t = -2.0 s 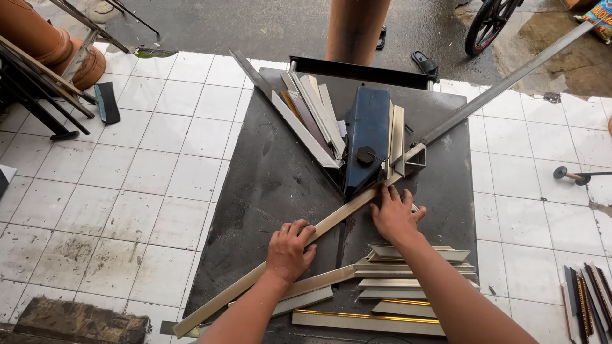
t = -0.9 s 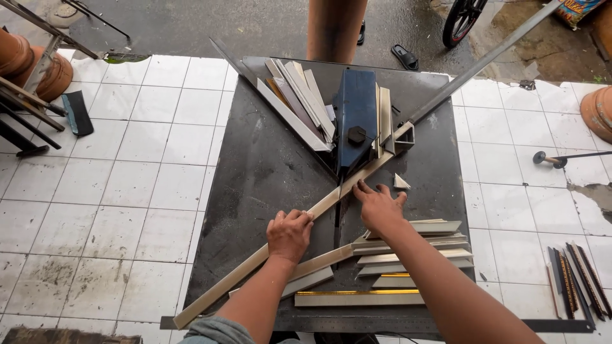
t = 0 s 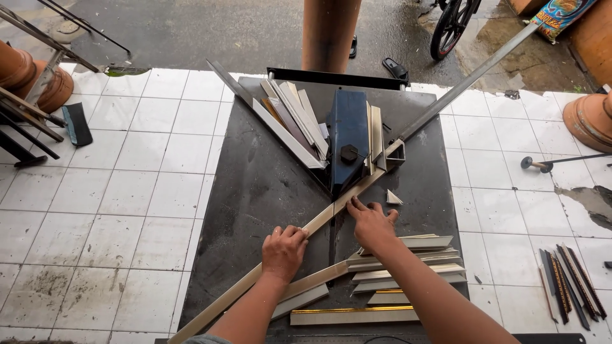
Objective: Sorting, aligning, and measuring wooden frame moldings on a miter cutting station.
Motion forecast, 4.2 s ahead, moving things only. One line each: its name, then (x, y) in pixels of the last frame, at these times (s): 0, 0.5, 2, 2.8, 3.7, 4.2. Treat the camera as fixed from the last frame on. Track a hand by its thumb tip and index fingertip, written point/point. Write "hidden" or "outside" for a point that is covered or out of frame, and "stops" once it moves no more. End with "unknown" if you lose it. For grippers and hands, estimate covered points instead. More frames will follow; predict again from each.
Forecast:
long beige frame molding: (279, 254) (240, 266) (235, 247) (238, 238) (243, 214) (239, 236)
short beige mitered molding piece: (360, 188) (359, 188) (363, 190) (359, 187) (359, 167) (358, 185)
black sliding miter saw table: (333, 208) (334, 207) (334, 207) (334, 207) (335, 185) (332, 204)
left hand: (305, 240)/(304, 237) (289, 250)/(302, 237) (273, 259)/(290, 251) (288, 250)/(299, 224) (289, 227)/(301, 204) (287, 250)/(299, 224)
right hand: (366, 225)/(348, 204) (368, 224)/(348, 201) (366, 213)/(358, 198) (356, 212)/(355, 190) (366, 195)/(355, 174) (365, 216)/(355, 192)

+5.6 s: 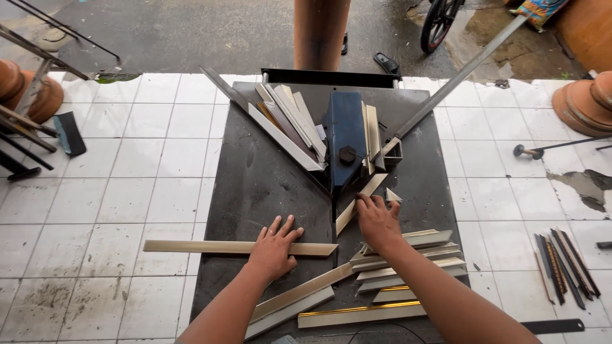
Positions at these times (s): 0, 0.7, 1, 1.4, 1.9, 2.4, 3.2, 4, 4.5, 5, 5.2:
short beige mitered molding piece: (360, 203) (389, 227) (396, 242) (397, 238) (396, 240) (397, 239) (397, 241) (398, 241) (402, 235) stops
left hand: (291, 259)/(301, 231) (288, 259)/(301, 233) (290, 261)/(302, 234) (293, 264)/(303, 235) (293, 265)/(302, 236) (295, 267)/(304, 236) (296, 268)/(304, 237) (295, 262)/(303, 246) (258, 214)/(271, 241) (244, 250)/(279, 243) (244, 253)/(263, 249)
right hand: (364, 214)/(358, 204) (405, 241)/(392, 227) (410, 256)/(400, 239) (410, 249)/(398, 234) (405, 252)/(394, 236) (410, 250)/(395, 234) (406, 253)/(393, 237) (433, 235)/(422, 256) (322, 239)/(319, 249) (315, 257)/(313, 238) (316, 255)/(320, 243)

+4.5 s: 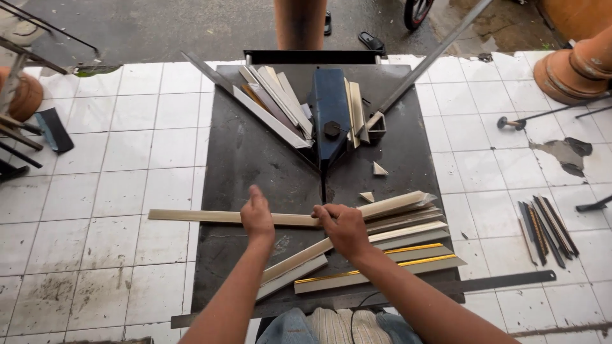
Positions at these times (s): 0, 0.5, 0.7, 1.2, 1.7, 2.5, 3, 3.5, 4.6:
long beige frame molding: (239, 218) (233, 218) (232, 216) (250, 175) (260, 147) (276, 134) (275, 132) (276, 121) (277, 134)
black sliding miter saw table: (323, 185) (323, 185) (323, 185) (323, 185) (323, 185) (323, 185) (323, 185) (323, 171) (323, 175)
left hand: (252, 188)/(266, 212) (241, 223)/(274, 215) (242, 225)/(259, 221) (280, 220)/(280, 210) (302, 195)/(294, 162) (307, 195)/(300, 157) (306, 193)/(300, 156) (297, 172)/(300, 144) (294, 188)/(301, 157)
right hand: (313, 206)/(312, 216) (308, 226)/(306, 209) (309, 225)/(313, 214) (317, 191)/(330, 191) (360, 186)/(351, 178) (363, 182)/(354, 180) (361, 184)/(352, 179) (359, 166)/(350, 168) (370, 191)/(354, 183)

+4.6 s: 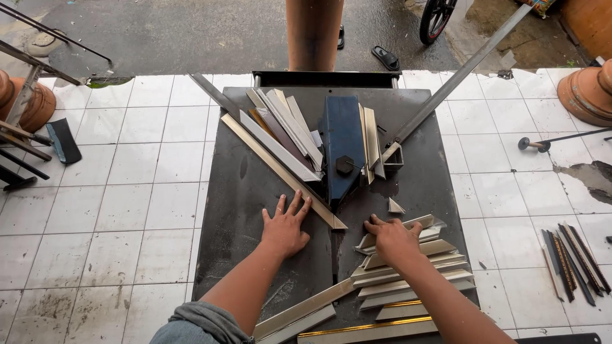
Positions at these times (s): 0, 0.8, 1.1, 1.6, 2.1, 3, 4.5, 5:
long beige frame molding: (283, 173) (283, 173) (284, 154) (284, 163) (279, 179) (356, 226) (460, 218) (439, 237)
small triangular molding offcut: (394, 207) (394, 207) (394, 207) (394, 207) (394, 207) (403, 191) hidden hidden
black sliding miter saw table: (334, 221) (334, 221) (332, 198) (332, 208) (331, 215) stops
left hand: (300, 236)/(310, 199) (298, 230)/(310, 200) (297, 206)/(308, 180) (299, 218)/(307, 189) (295, 227)/(304, 202) (364, 232)/(356, 220) (460, 204)/(465, 233) (454, 249)/(449, 224)
right hand: (387, 238)/(368, 227) (384, 238)/(367, 226) (380, 214)/(364, 205) (380, 224)/(365, 215) (343, 233)/(349, 228) (412, 195)/(405, 189) (497, 170)/(485, 167) (491, 201)/(474, 192)

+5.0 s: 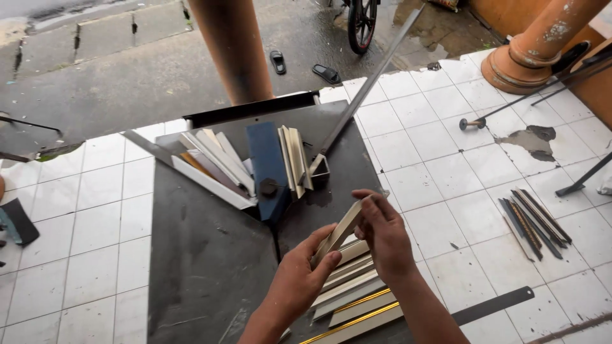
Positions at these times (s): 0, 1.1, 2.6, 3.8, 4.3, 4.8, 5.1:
long beige frame molding: (330, 244) (253, 317) (265, 258) (262, 258) (262, 256) (261, 244) (255, 232)
black sliding miter saw table: (275, 239) (275, 239) (275, 239) (275, 239) (275, 239) (275, 229) (270, 216)
left hand: (338, 253)/(339, 229) (251, 338)/(254, 317) (256, 295)/(244, 271) (253, 289)/(246, 276) (251, 284)/(248, 275) (249, 266)/(248, 264) (244, 250)/(244, 249)
right hand: (366, 202)/(353, 196) (325, 294)/(301, 306) (290, 246)/(294, 224) (299, 231)/(298, 213) (297, 239)/(291, 223) (304, 228)/(289, 214) (298, 211)/(285, 203)

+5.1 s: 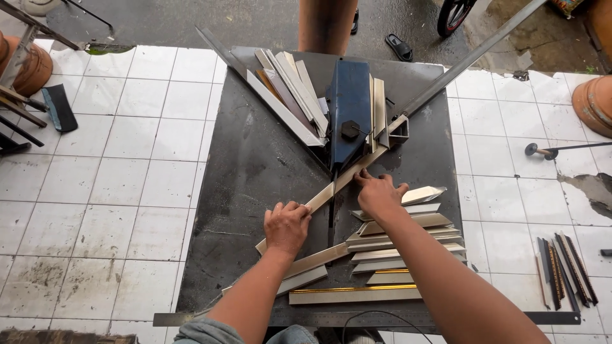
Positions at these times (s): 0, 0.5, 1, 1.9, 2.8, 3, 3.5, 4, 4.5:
long beige frame molding: (320, 199) (295, 245) (275, 262) (280, 286) (292, 281) (293, 281) (300, 280) (407, 263) (466, 249)
short beige mitered molding piece: hidden (360, 189) (361, 193) (377, 212) (394, 219) (399, 219) (412, 221) stops
small triangular molding offcut: hidden hidden hidden hidden (384, 217) (384, 217) (379, 215) (501, 240) (483, 203)
black sliding miter saw table: (333, 185) (332, 207) stops
left hand: (308, 215)/(307, 213) (307, 243)/(306, 239) (276, 270)/(287, 252) (278, 297)/(290, 272) (289, 291)/(306, 270) (289, 291)/(307, 270) (296, 292)/(313, 268) (403, 277)/(403, 258) (468, 259)/(458, 242)
right hand: (371, 192)/(355, 178) (371, 218)/(356, 200) (382, 212)/(369, 196) (393, 226)/(381, 214) (412, 229)/(407, 220) (397, 234)/(390, 218) (382, 219)/(379, 213) (510, 228)/(495, 224) (495, 201)/(485, 202)

